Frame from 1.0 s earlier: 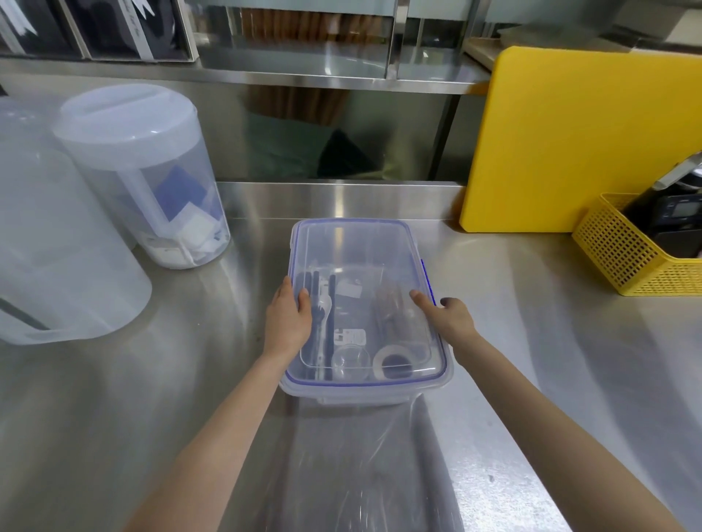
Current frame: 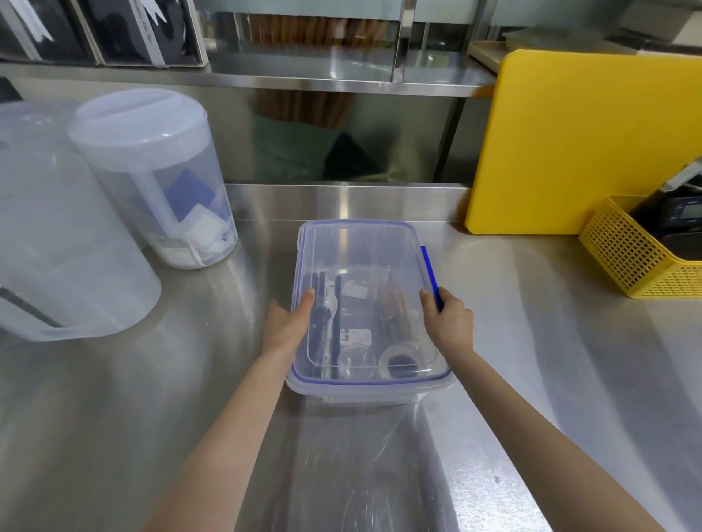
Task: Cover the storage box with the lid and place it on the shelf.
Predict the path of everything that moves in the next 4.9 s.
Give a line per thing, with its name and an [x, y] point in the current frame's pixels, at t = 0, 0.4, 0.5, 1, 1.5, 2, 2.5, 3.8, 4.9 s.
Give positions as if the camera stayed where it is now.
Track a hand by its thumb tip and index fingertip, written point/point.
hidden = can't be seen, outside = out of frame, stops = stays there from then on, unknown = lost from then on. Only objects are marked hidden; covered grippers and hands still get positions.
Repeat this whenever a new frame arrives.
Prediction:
clear plastic storage box with blue-clipped lid: [367, 308] [366, 309] [367, 309] [367, 309] [368, 323] [367, 330] [361, 237] [334, 39] [328, 30]
left hand: [310, 287]/[278, 300] [310, 286]/[302, 296] [308, 286]/[303, 293] [317, 303]/[303, 290] [345, 419]/[294, 325] [332, 406]/[288, 325] [319, 308]/[271, 230] [301, 47]/[278, 6] [304, 8]/outside
right hand: [425, 287]/[426, 299] [425, 287]/[426, 297] [425, 287]/[427, 297] [424, 300]/[433, 291] [405, 383]/[444, 323] [406, 397]/[442, 327] [407, 292]/[441, 226] [370, 33]/outside [347, 23]/outside

